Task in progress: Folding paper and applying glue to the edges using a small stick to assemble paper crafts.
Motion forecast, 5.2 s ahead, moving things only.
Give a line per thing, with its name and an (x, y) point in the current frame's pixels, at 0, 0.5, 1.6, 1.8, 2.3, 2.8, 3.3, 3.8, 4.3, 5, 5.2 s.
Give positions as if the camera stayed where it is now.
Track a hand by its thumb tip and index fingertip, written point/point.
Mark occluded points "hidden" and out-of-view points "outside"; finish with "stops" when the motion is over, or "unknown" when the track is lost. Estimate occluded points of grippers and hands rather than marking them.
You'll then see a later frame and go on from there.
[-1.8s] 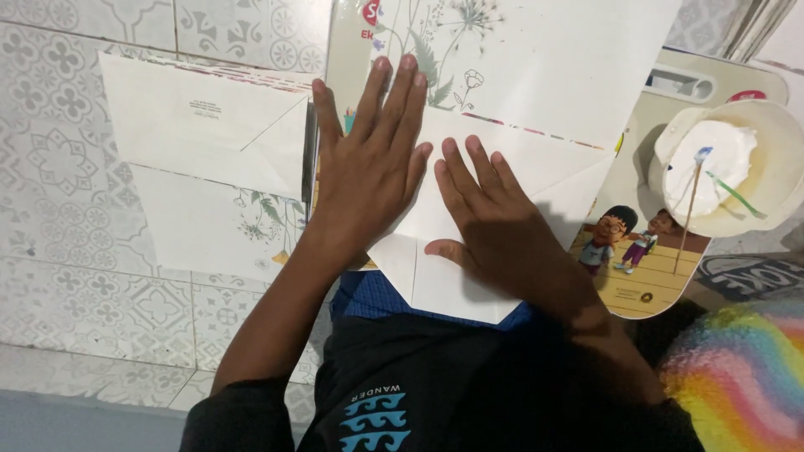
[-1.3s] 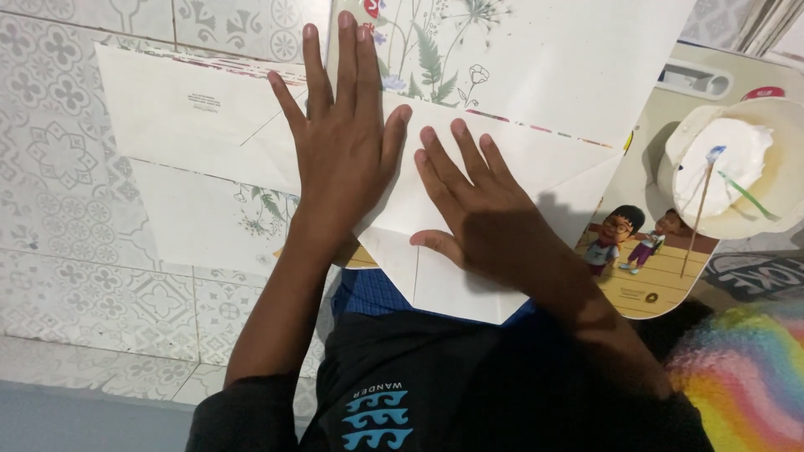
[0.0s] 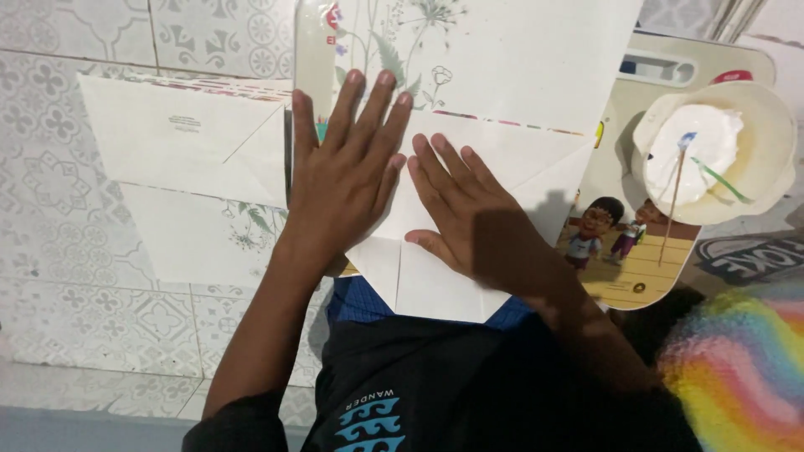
left hand: (401, 151)/(405, 96) (456, 171)/(462, 101) (456, 171)/(459, 101) (455, 170)/(460, 99) (457, 170)/(460, 98) (433, 151)/(434, 83) (400, 137)/(382, 68) (431, 152)/(399, 72) (400, 136)/(378, 66) (361, 118)/(348, 57) (348, 156)/(371, 111)
right hand: (409, 238)/(413, 160) (436, 208)/(474, 124) (447, 202)/(519, 133) (453, 200)/(532, 133) (439, 213)/(512, 139) (421, 231)/(479, 150) (485, 186)/(563, 123) (417, 246)/(465, 165) (463, 197)/(540, 127) (477, 343)/(488, 222) (523, 266)/(508, 216)

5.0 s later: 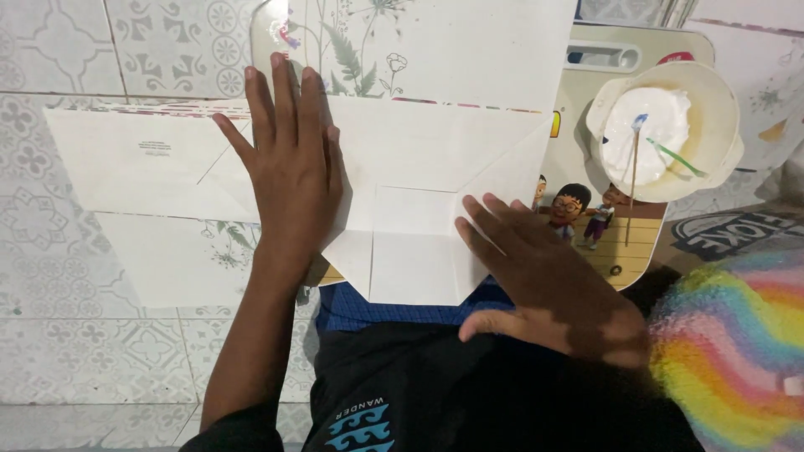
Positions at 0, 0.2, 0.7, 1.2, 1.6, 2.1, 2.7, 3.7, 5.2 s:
white paper bag with floral print: (417, 181) (421, 179) (429, 156) (422, 143) (429, 136) (431, 139) (444, 119) (432, 89) (448, 98)
wooden glue stick with blue tip: (633, 180) (633, 180) (633, 180) (633, 180) (639, 169) (725, 147) (775, 153) (533, 214) (492, 275)
left hand: (331, 128)/(311, 70) (320, 165)/(337, 120) (373, 254)/(377, 196) (377, 233)/(377, 160) (390, 229)/(376, 133) (399, 235)/(374, 116) (415, 231)/(381, 109) (421, 198)/(363, 89) (420, 203)/(379, 89)
right hand: (459, 338)/(460, 218) (501, 260)/(481, 211) (526, 268)/(508, 224) (659, 209)/(645, 169) (645, 193)/(645, 171) (724, 140)/(755, 139) (785, 159)/(800, 149) (500, 212)/(516, 207) (465, 264)/(483, 256)

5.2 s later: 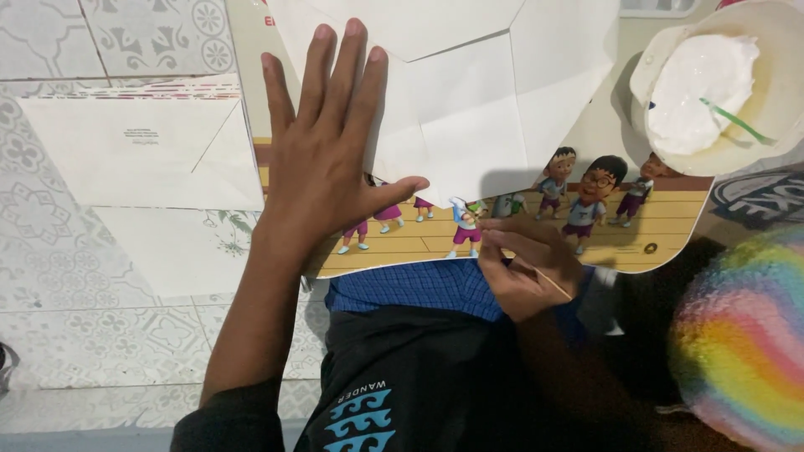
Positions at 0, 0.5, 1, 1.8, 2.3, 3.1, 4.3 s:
wooden glue stick with blue tip: (513, 251) (501, 247) (502, 246) (509, 252) (491, 254) (515, 246) (527, 240)
right hand: (483, 240)/(502, 231) (476, 232)/(485, 228) (481, 229)/(488, 226) (482, 235)/(494, 235) (466, 237)/(477, 235) (495, 225)/(506, 229) (502, 214)/(513, 216)

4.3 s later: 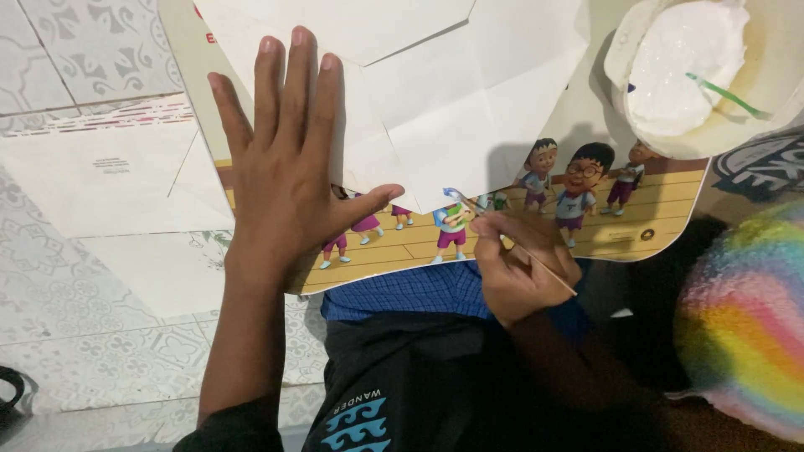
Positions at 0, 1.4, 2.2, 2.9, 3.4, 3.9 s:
wooden glue stick with blue tip: (511, 242) (532, 239) (521, 248) (520, 250) (507, 256) (480, 256)
right hand: (483, 216)/(494, 219) (510, 203)/(518, 208) (505, 216)/(499, 229) (508, 214)/(516, 225) (492, 226)/(495, 236) (467, 228)/(469, 237)

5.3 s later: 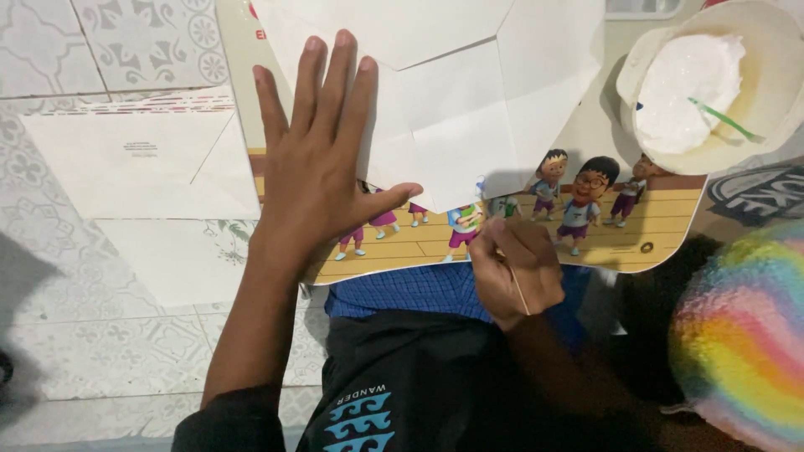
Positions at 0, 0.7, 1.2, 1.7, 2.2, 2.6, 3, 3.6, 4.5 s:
wooden glue stick with blue tip: (505, 249) (498, 249) (487, 253) (495, 243) (498, 242) (521, 247) (540, 229) (549, 236) (519, 242)
right hand: (494, 220)/(494, 225) (481, 223)/(485, 222) (471, 228)/(477, 224) (473, 217)/(479, 221) (477, 220)/(484, 219) (499, 216)/(509, 219) (521, 200)/(536, 198) (531, 205)/(542, 203) (516, 211)/(513, 217)

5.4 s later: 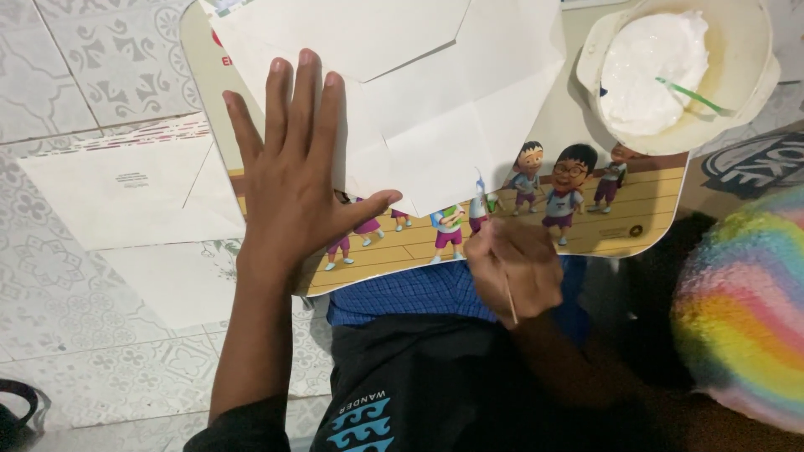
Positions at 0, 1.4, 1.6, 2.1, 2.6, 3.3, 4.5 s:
white paper bag with floral print: (413, 73) (414, 76) (415, 75) (412, 76) (403, 84) (386, 72) (372, 66)
wooden glue stick with blue tip: (499, 252) (497, 245) (514, 250) (503, 263) (581, 160) (714, 109) (541, 171)
left hand: (408, 195)/(336, 76) (406, 196)/(337, 80) (407, 196)/(335, 78) (408, 200)/(335, 79) (384, 208)/(328, 85) (356, 192)/(328, 103) (338, 189)/(311, 96)
right hand: (489, 222)/(491, 237) (480, 218)/(489, 222) (500, 217)/(507, 223) (478, 233)/(472, 258) (570, 156)/(591, 147) (690, 87)/(708, 87) (501, 175)/(515, 165)

